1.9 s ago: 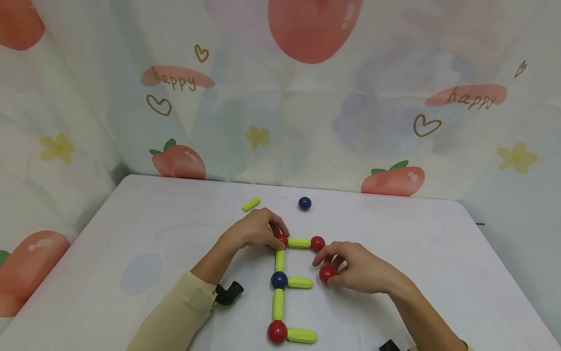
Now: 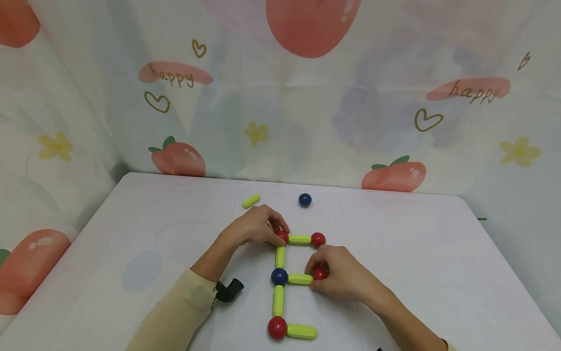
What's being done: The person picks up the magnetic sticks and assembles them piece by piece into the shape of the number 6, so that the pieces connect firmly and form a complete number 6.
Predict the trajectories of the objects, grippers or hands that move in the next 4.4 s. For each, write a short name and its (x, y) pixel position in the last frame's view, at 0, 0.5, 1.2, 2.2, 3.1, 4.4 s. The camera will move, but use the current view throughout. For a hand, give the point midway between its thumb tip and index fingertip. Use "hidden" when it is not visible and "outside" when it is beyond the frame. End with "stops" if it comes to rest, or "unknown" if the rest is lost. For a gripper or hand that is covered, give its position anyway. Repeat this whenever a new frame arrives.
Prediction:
left hand: (296, 239) (296, 239) (297, 239) (295, 238) (294, 238) (266, 197)
right hand: (318, 280) (317, 279) (318, 279) (323, 262) (324, 235) (325, 235)

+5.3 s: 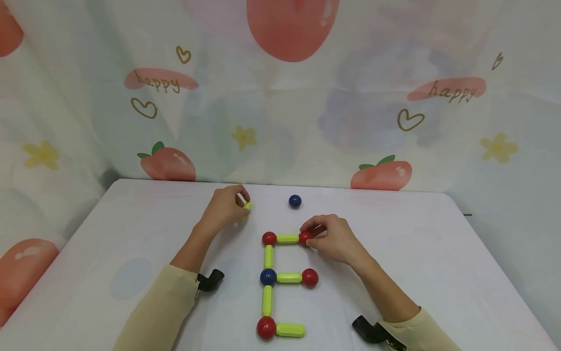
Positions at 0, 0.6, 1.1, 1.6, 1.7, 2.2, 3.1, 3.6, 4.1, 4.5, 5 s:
lime green magnetic stick: (245, 211) (261, 226) (283, 250) (303, 278) (306, 284) (313, 304) stops
left hand: (259, 206) (276, 220) (296, 243) (316, 272) (319, 277) (325, 295) (325, 296) (325, 295) (319, 294) (313, 282) (291, 246)

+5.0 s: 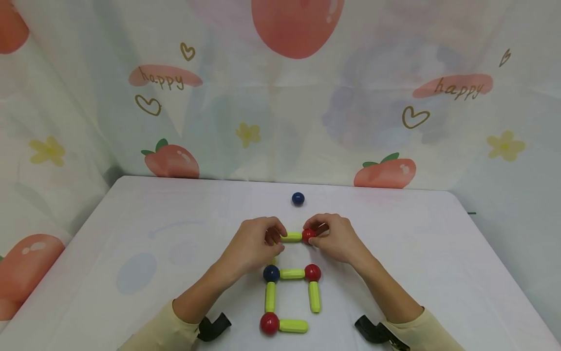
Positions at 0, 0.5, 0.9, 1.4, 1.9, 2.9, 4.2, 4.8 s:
blue magnetic ball: (298, 199) (298, 199) (298, 199) (298, 199) (298, 199) (302, 205) (309, 254) (309, 287)
left hand: (295, 243) (287, 236) stops
right hand: (317, 234) (317, 234) (316, 234) (317, 218) (309, 198) (310, 202) (317, 253) (316, 287)

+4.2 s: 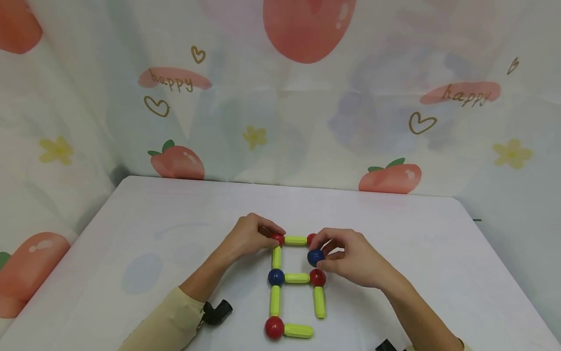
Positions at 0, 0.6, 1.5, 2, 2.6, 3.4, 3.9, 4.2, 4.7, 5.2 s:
blue magnetic ball: (316, 257) (316, 290) (319, 323) (321, 327) stops
right hand: (323, 257) (322, 291) (326, 325) (326, 329) (324, 324) (323, 274) (322, 281) stops

